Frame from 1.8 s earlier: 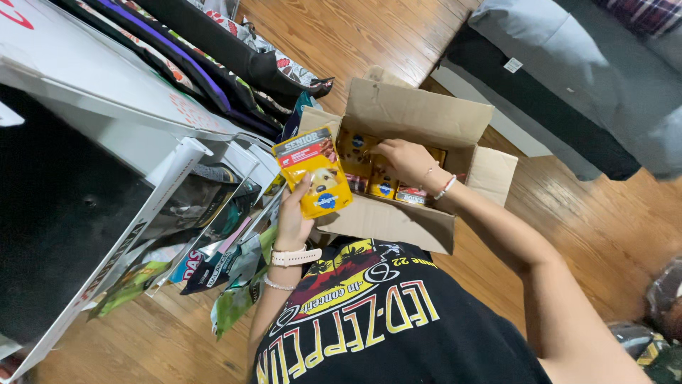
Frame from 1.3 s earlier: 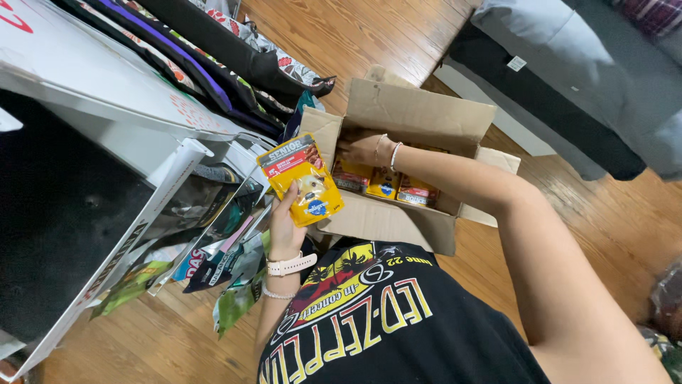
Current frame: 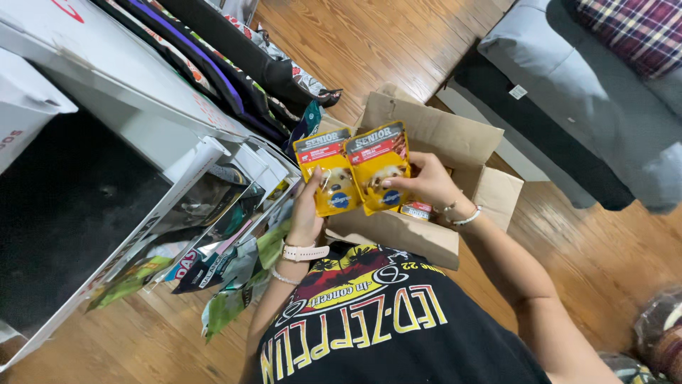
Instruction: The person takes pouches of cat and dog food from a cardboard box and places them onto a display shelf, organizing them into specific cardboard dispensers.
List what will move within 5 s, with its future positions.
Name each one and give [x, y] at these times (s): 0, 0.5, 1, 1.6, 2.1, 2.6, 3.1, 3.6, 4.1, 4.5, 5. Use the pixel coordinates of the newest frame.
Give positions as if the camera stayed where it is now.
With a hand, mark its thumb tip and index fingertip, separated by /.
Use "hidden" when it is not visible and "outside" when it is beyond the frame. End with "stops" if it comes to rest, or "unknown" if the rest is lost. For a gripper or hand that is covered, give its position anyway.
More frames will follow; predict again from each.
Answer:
yellow Pedigree Senior pouch: [380, 167] [340, 178] [332, 178] [334, 181] [334, 181] [317, 187] [225, 235] [52, 362] outside hidden hidden
yellow Pedigree Senior pouch: [418, 208] [418, 208] [418, 208] [418, 208] [432, 199] [398, 184] [184, 298] outside hidden hidden hidden
left hand: [317, 166]/[328, 163] [335, 165]/[328, 160] [338, 173]/[326, 169] [337, 175]/[321, 174] [338, 174]/[321, 175] [305, 175]/[305, 186] [227, 224]/[242, 214] [66, 359]/[69, 322] outside unknown
right hand: [377, 191]/[384, 171] [351, 189]/[357, 165] [410, 174]/[412, 169] [414, 182]/[403, 176] [418, 186]/[424, 190] [406, 192]/[410, 175] [272, 241]/[287, 225] [146, 335]/[133, 300] outside outside unknown

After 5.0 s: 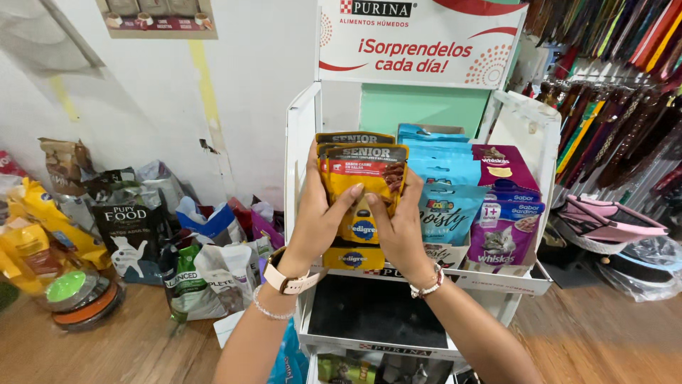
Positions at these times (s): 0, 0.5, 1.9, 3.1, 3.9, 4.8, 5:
yellow Pedigree Senior pouch: [362, 194] [352, 196] [345, 198] [350, 173] [350, 183] [345, 192] [345, 192]
left hand: [361, 187]/[320, 136] [343, 191]/[311, 138] [350, 249]/[336, 242] [349, 249]/[332, 251] [350, 249]/[332, 255] [384, 341]/[389, 330] [434, 379]/[436, 373]
right hand: [374, 195]/[390, 169] [353, 201]/[380, 156] [344, 234]/[345, 240] [345, 193]/[344, 194] [351, 215]/[349, 217] [398, 374]/[391, 369] outside

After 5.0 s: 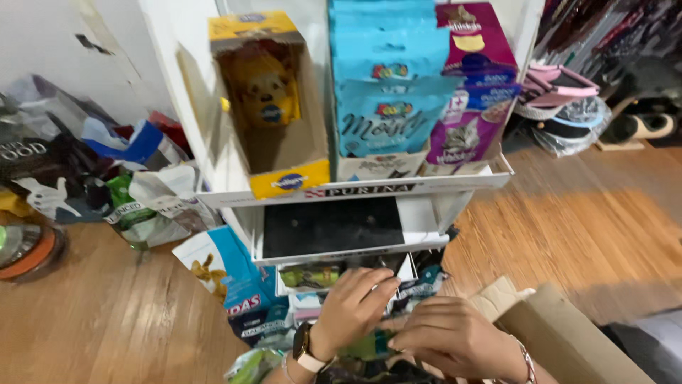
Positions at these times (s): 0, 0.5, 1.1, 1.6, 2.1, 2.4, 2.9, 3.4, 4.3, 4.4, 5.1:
yellow Pedigree Senior pouch: hidden hidden [487, 345] [487, 345] [487, 345] [490, 346] [509, 349] [533, 336] [473, 324] stops
yellow Pedigree Senior pouch: hidden hidden [612, 343] [612, 343] [612, 343] [612, 343] [612, 343] [612, 343] [531, 371] [530, 370] [522, 351]
left hand: [393, 289]/[395, 282] [472, 331]/[472, 323] [503, 363]/[502, 339] [501, 366]/[499, 342] [502, 366]/[502, 343] [504, 364]/[501, 342] [504, 367]/[501, 344] [484, 333]/[476, 327] [473, 317]/[474, 317] stops
right hand: [406, 351]/[393, 345] [492, 338]/[487, 330] outside/[546, 383] [517, 352]/[512, 363] [504, 346]/[500, 350] [502, 352]/[500, 361] [518, 358]/[520, 357] [542, 342]/[543, 336] outside outside [508, 368]/outside

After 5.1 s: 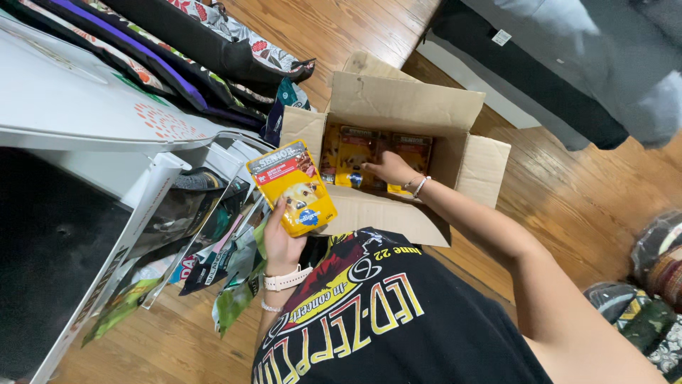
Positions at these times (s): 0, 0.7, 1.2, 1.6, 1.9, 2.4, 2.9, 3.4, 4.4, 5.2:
yellow Pedigree Senior pouch: [293, 189] [296, 187] [299, 182] [306, 178] hidden hidden hidden hidden hidden hidden
yellow Pedigree Senior pouch: [356, 159] [346, 158] [357, 157] [368, 167] [317, 197] [308, 191] [302, 190] [295, 190] [278, 186] [128, 310]
yellow Pedigree Senior pouch: [408, 157] [408, 157] [408, 157] [408, 157] [408, 157] [408, 157] [414, 160] [392, 162] [370, 163] outside
left hand: [280, 197]/[287, 182] [280, 196]/[289, 179] [274, 186]/[290, 169] [273, 182]/[299, 166] [308, 196]/[312, 184] [308, 196]/[302, 185] [293, 197]/[288, 184] [290, 197]/[284, 186] [277, 193]/[274, 182] [202, 265]/[167, 242]
right hand: [363, 168]/[379, 171] [348, 163]/[363, 165] [372, 157]/[372, 149] [387, 162]/[385, 148] [344, 189]/[339, 169] [399, 155]/[402, 151] [408, 176]/[413, 177] [392, 169]/[407, 172] [378, 170]/[385, 161] [228, 248]/[228, 237]

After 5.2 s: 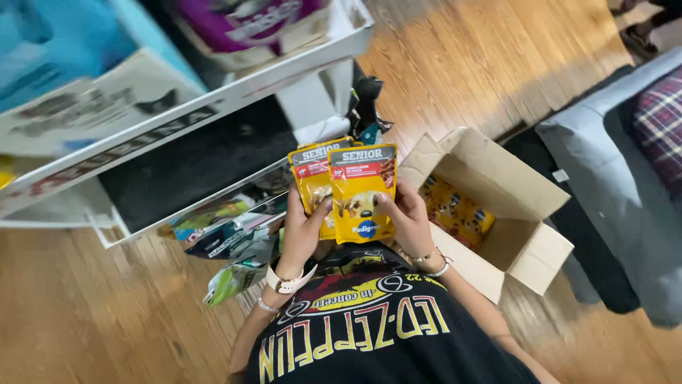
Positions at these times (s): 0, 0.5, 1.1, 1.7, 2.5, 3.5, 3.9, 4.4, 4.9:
yellow Pedigree Senior pouch: [363, 194] [202, 279] [95, 349] outside hidden outside outside outside outside
left hand: [331, 202]/[310, 174] [217, 243]/[219, 214] [203, 281]/[125, 222] outside unknown
right hand: [377, 193]/[379, 186] [276, 229]/[277, 199] [221, 236]/[214, 186] outside unknown

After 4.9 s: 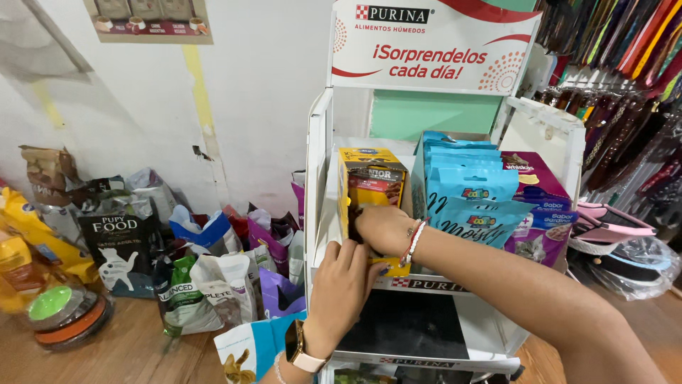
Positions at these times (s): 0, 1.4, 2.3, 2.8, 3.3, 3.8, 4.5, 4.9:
left hand: [386, 263]/[365, 261] [382, 261]/[365, 264] [373, 259]/[360, 263] [375, 281]/[370, 256] [388, 382]/[392, 368] outside outside outside
right hand: [374, 226]/[369, 235] [374, 230]/[374, 239] [370, 237]/[383, 245] [402, 286]/[397, 277] outside outside outside outside

